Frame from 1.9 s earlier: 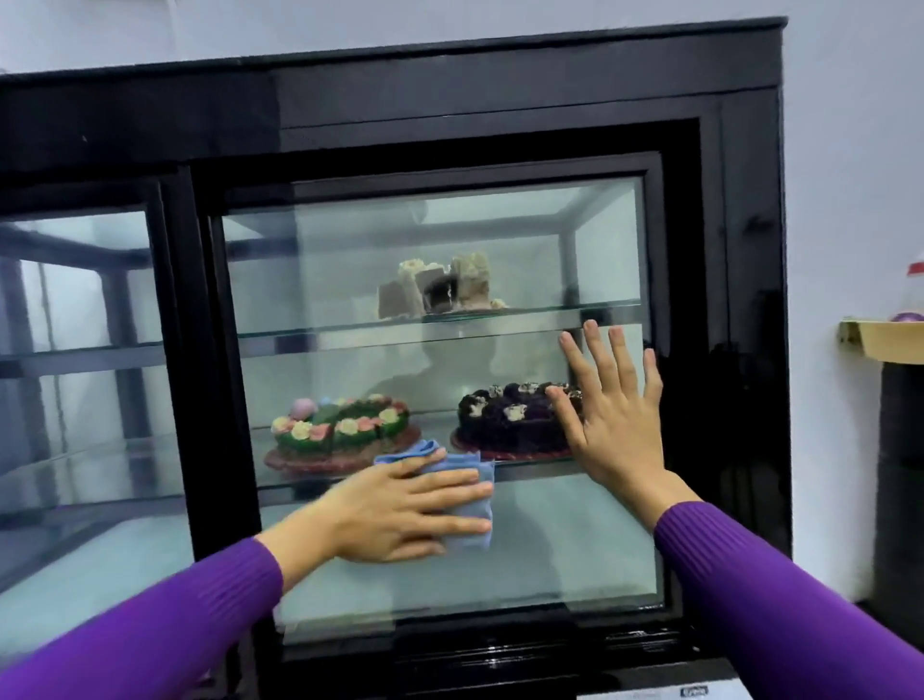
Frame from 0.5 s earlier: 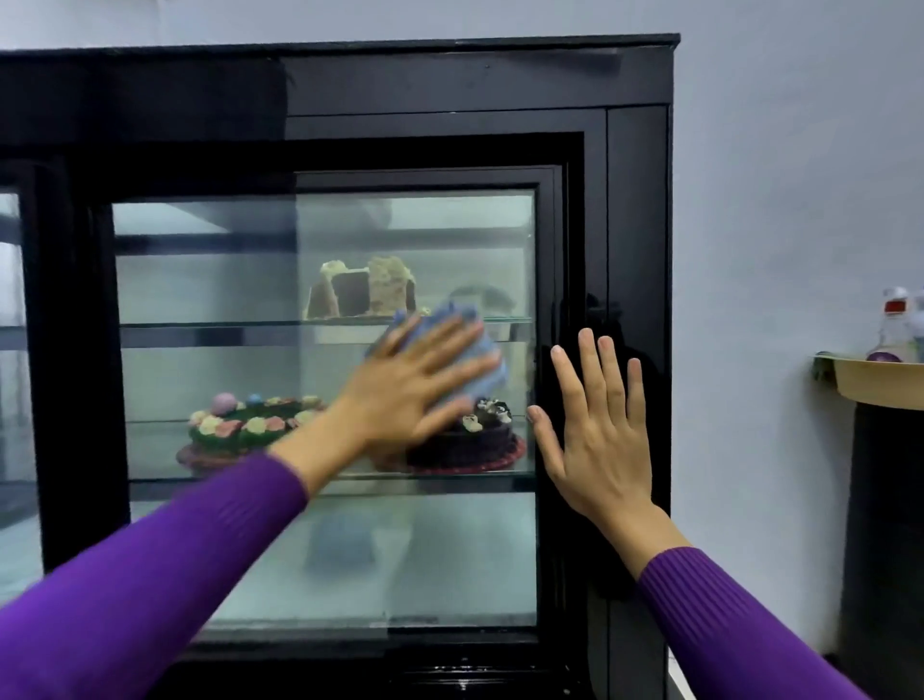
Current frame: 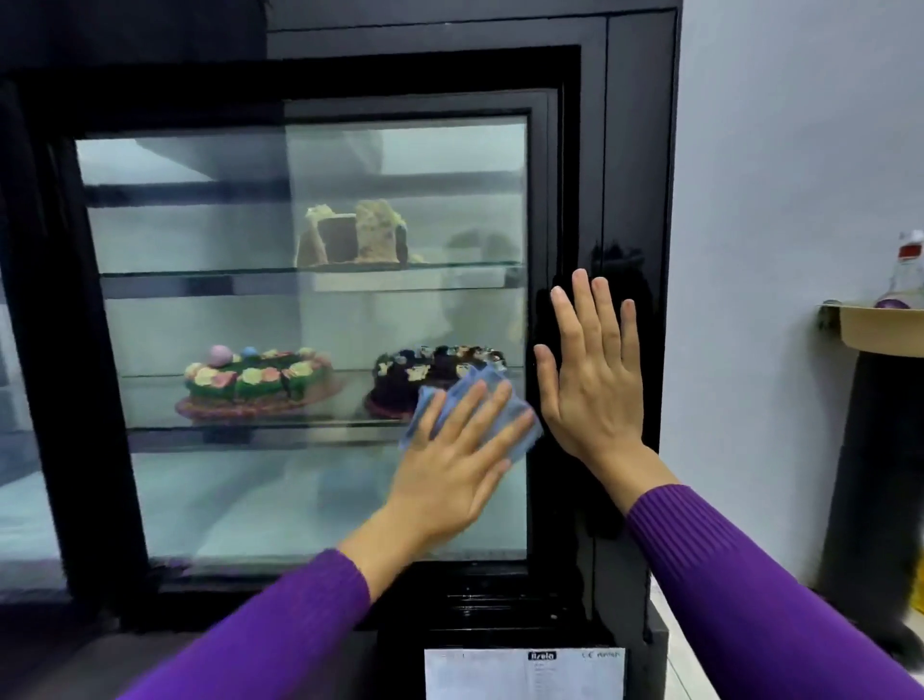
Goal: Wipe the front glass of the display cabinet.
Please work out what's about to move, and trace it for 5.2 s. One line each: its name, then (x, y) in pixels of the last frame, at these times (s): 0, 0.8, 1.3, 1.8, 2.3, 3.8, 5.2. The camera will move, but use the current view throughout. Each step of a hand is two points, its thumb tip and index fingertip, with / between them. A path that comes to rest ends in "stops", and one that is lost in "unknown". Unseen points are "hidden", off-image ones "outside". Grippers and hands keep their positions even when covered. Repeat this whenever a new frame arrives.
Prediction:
blue cleaning cloth: (474, 416) (408, 535) (219, 544) (394, 534) (426, 529) (690, 351) (600, 248)
left hand: (501, 457)/(520, 410) (436, 564)/(440, 510) (255, 542)/(223, 500) (434, 546)/(430, 494) (445, 530)/(395, 498) (689, 305)/(682, 351) (608, 230)/(624, 195)
right hand: (549, 340)/(567, 284) (504, 505)/(536, 439) (500, 505)/(528, 440) (516, 502)/(539, 440) (526, 511)/(523, 457) (692, 317)/(672, 333) (600, 230)/(589, 226)

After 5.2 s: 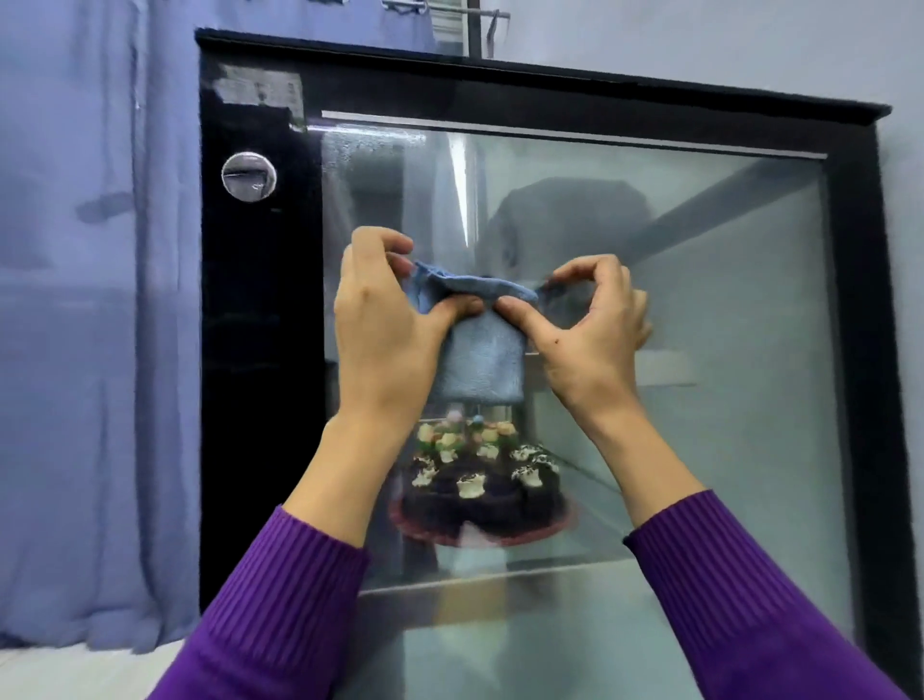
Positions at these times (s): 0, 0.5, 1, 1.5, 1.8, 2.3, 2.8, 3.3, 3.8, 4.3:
blue cleaning cloth: (474, 332) (489, 320) (399, 187) (453, 190) (545, 308) (597, 250) (667, 220) (714, 193) (751, 206) (694, 324)
left hand: (481, 298)/(413, 252) (483, 290)/(480, 279) (441, 209)/(403, 137) (494, 237)/(475, 168) (577, 361)/(572, 288) (626, 297)/(627, 227) (698, 261)/(692, 195) (751, 235)/(740, 175) (781, 244)/(771, 187) (717, 367)/(707, 304)
right hand: (502, 295)/(550, 282) (518, 287)/(517, 290) (585, 304)/(583, 251) (738, 303)/(732, 265) (765, 305)/(772, 252) (791, 320)/(805, 262) (801, 331)/(821, 272) (854, 334)/(856, 274) (873, 337)/(875, 278) (796, 433)/(803, 377)

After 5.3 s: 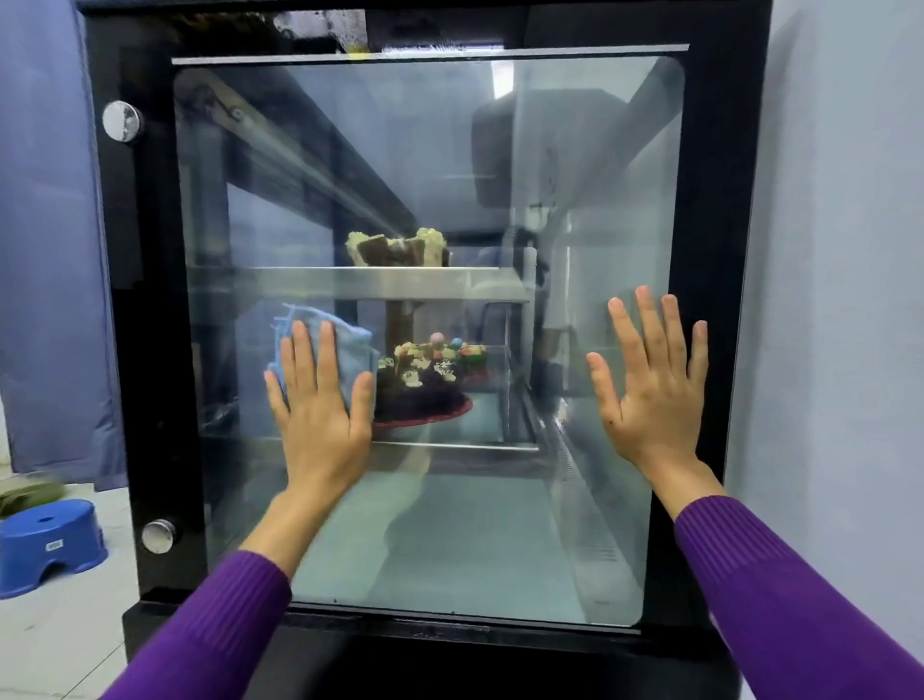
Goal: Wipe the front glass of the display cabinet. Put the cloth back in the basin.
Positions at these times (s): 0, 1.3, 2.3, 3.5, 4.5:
blue cleaning cloth: (321, 355) (346, 326) (514, 510) (621, 557) outside
left hand: (364, 375)/(325, 324) (384, 352)/(365, 294) (519, 544)/(558, 511) (619, 549)/(621, 494) outside
right hand: (602, 350)/(627, 299) (606, 451)/(630, 407) (645, 516)/(641, 466) (664, 544)/(663, 551) outside

